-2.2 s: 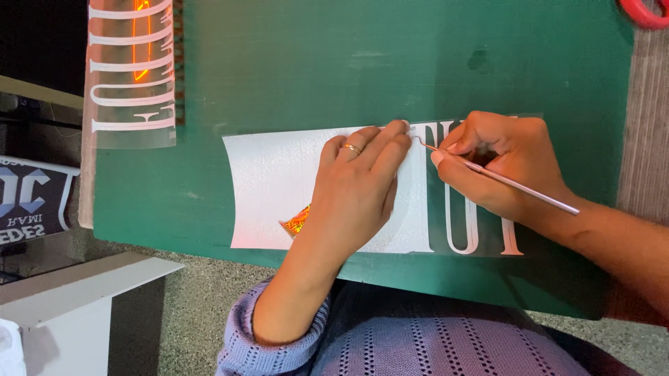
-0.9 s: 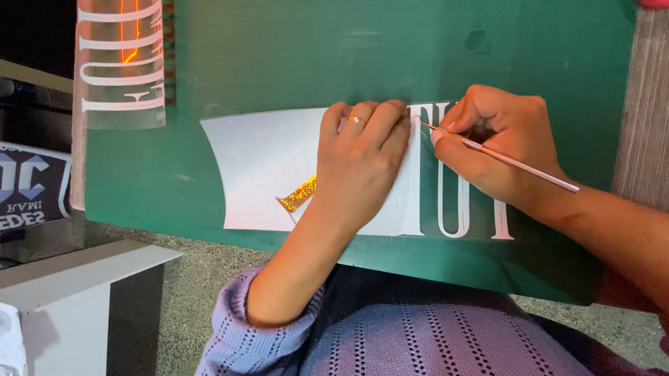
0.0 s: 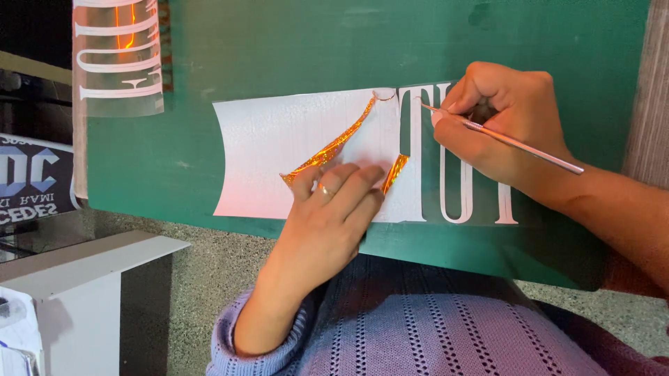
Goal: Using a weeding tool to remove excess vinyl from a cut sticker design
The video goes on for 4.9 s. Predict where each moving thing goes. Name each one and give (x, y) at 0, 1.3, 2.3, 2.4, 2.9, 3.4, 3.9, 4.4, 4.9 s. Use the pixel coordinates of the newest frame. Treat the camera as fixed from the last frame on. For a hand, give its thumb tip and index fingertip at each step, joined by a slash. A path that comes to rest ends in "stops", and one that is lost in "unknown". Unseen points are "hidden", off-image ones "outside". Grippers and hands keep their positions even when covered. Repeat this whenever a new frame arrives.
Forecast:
metal weeding hook tool: (500, 137) (511, 135) (591, 217) (474, 238) (495, 192) (516, 146) (537, 99) (514, 118) (506, 128)
white vinyl lettering sheet on clear backing: (378, 155) (378, 155) (364, 160) (365, 159) (363, 158) (348, 161) (363, 149) (356, 146) (356, 146)
narrow curled gold and white vinyl scrap: (394, 174) (356, 317) (393, 239) (395, 232) hidden hidden hidden hidden hidden
left hand: (372, 200)/(374, 196) (269, 317)/(286, 316) (386, 229)/(388, 228) (382, 225)/(386, 227) (392, 224)/(397, 196) (366, 189)/(378, 175) (395, 125)/(403, 103) (390, 124)/(403, 104) (390, 122)/(402, 102)
right hand: (436, 113)/(463, 123) (445, 114)/(471, 121) (451, 172)/(498, 184) (409, 240)/(424, 225) outside unknown

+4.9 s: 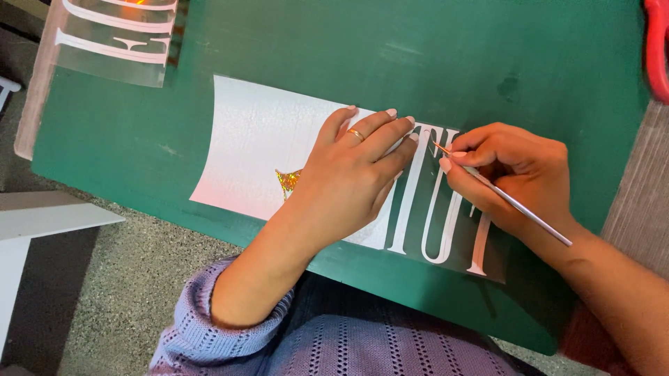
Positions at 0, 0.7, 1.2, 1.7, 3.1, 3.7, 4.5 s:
left hand: (398, 160)/(413, 144) (397, 160)/(413, 143) (396, 162)/(413, 143) (398, 162)/(412, 144) (395, 151)/(430, 141) (387, 141)/(406, 155) (357, 240)/(370, 239)
right hand: (441, 162)/(455, 172) (444, 158)/(457, 166) (445, 161)/(456, 169) (445, 165)/(458, 172) (443, 175)/(459, 185) (442, 173)/(458, 181) (443, 172)/(459, 177)

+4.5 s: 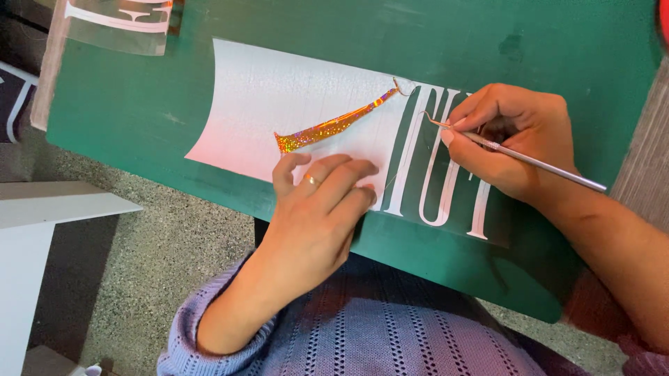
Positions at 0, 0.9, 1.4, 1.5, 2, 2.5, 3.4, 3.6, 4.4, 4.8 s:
metal weeding hook tool: (514, 155) (553, 114) (492, 221) (478, 244) (500, 227) (494, 233) (485, 243) (486, 242) (477, 241) (479, 247)
white vinyl lettering sheet on clear backing: (361, 139) (366, 136) (370, 134) stops
left hand: (354, 202)/(366, 202) (344, 202)/(348, 215) (350, 194)/(348, 207) (353, 195)/(351, 204) (353, 196)/(356, 199) (373, 192)/(384, 189) (372, 193)/(392, 189) stops
right hand: (443, 135)/(459, 139) (486, 92)/(517, 87) (528, 188)/(499, 163) (393, 216)/(427, 222) (417, 191)/(443, 201) unknown

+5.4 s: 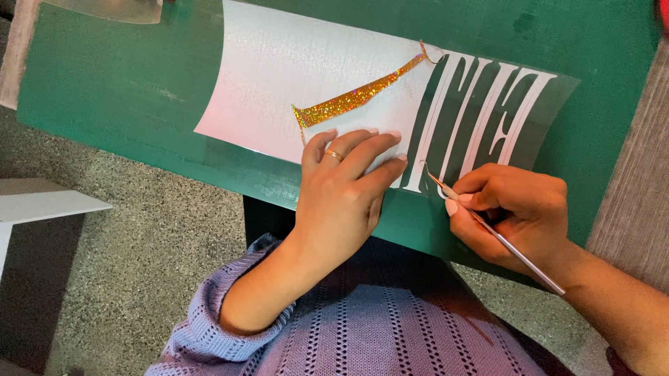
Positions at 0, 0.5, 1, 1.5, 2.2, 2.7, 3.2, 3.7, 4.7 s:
metal weeding hook tool: (492, 231) (492, 240) (510, 229) (546, 154) (479, 186) (485, 156) (491, 127) (497, 98) (490, 103)
white vinyl lettering sheet on clear backing: (382, 108) (382, 108) (382, 108) (382, 108) (382, 108) (378, 112) (400, 123) (396, 124) (401, 126)
long tapered gold glitter vinyl strip: (361, 95) (361, 95) (361, 95) (361, 95) (361, 95) (361, 95) (361, 95) (354, 123) (341, 174)
left hand: (383, 169)/(401, 165) (377, 177)/(403, 157) (377, 177)/(419, 170) (377, 178)/(421, 174) (384, 177)/(421, 175) (375, 176)/(411, 160) (424, 189)/(426, 168) (416, 77)/(423, 75) (424, 102)/(439, 72)
right hand: (447, 203)/(472, 217) (443, 209)/(474, 224) (458, 204)/(479, 216) (472, 168)/(501, 169) (440, 172)/(467, 206) unknown

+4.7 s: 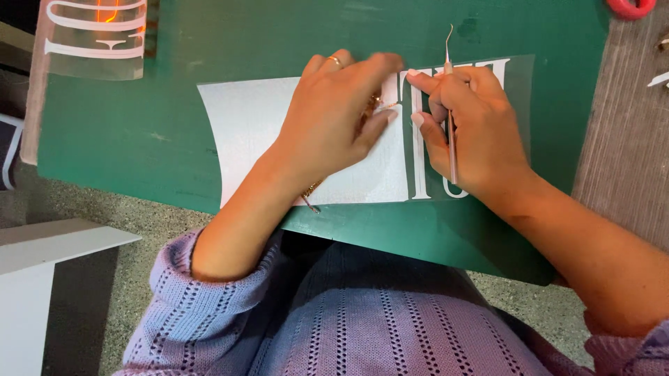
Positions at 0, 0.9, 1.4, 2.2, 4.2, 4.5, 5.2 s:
metal weeding hook tool: (450, 104) (450, 103) (451, 102) (474, 105) hidden (526, 102) (491, 107)
long tapered gold glitter vinyl strip: (311, 189) (287, 202) (300, 232) (341, 238) hidden hidden hidden
left hand: (387, 111)/(394, 82) (350, 148)/(362, 159) (373, 158)/(376, 177) (387, 168)/(396, 161) (363, 140)/(372, 121) (367, 142)/(377, 109) (367, 147)/(374, 116)
right hand: (417, 113)/(441, 123) (421, 115)/(439, 125) (421, 114)/(444, 126) (452, 109)/(468, 133) unknown

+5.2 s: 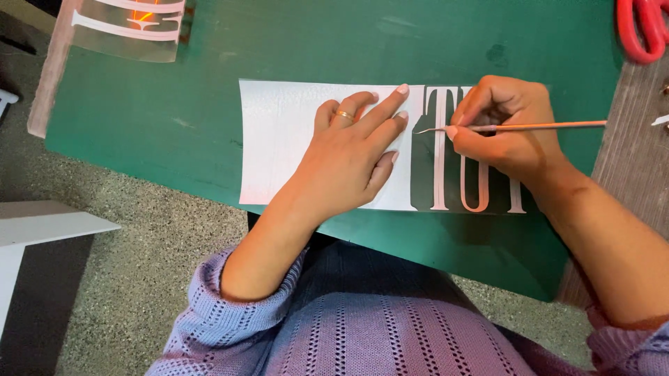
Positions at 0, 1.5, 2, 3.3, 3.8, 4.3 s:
metal weeding hook tool: (512, 127) (517, 128) (510, 116) (480, 83) hidden hidden
left hand: (389, 154)/(399, 125) (388, 151)/(410, 120) (385, 149)/(410, 130) (384, 154)/(412, 125) (392, 158)/(421, 127) (388, 157)/(414, 133)
right hand: (446, 130)/(467, 129) (449, 131)/(475, 132) (449, 117)/(474, 119) (441, 82)/(478, 100) unknown

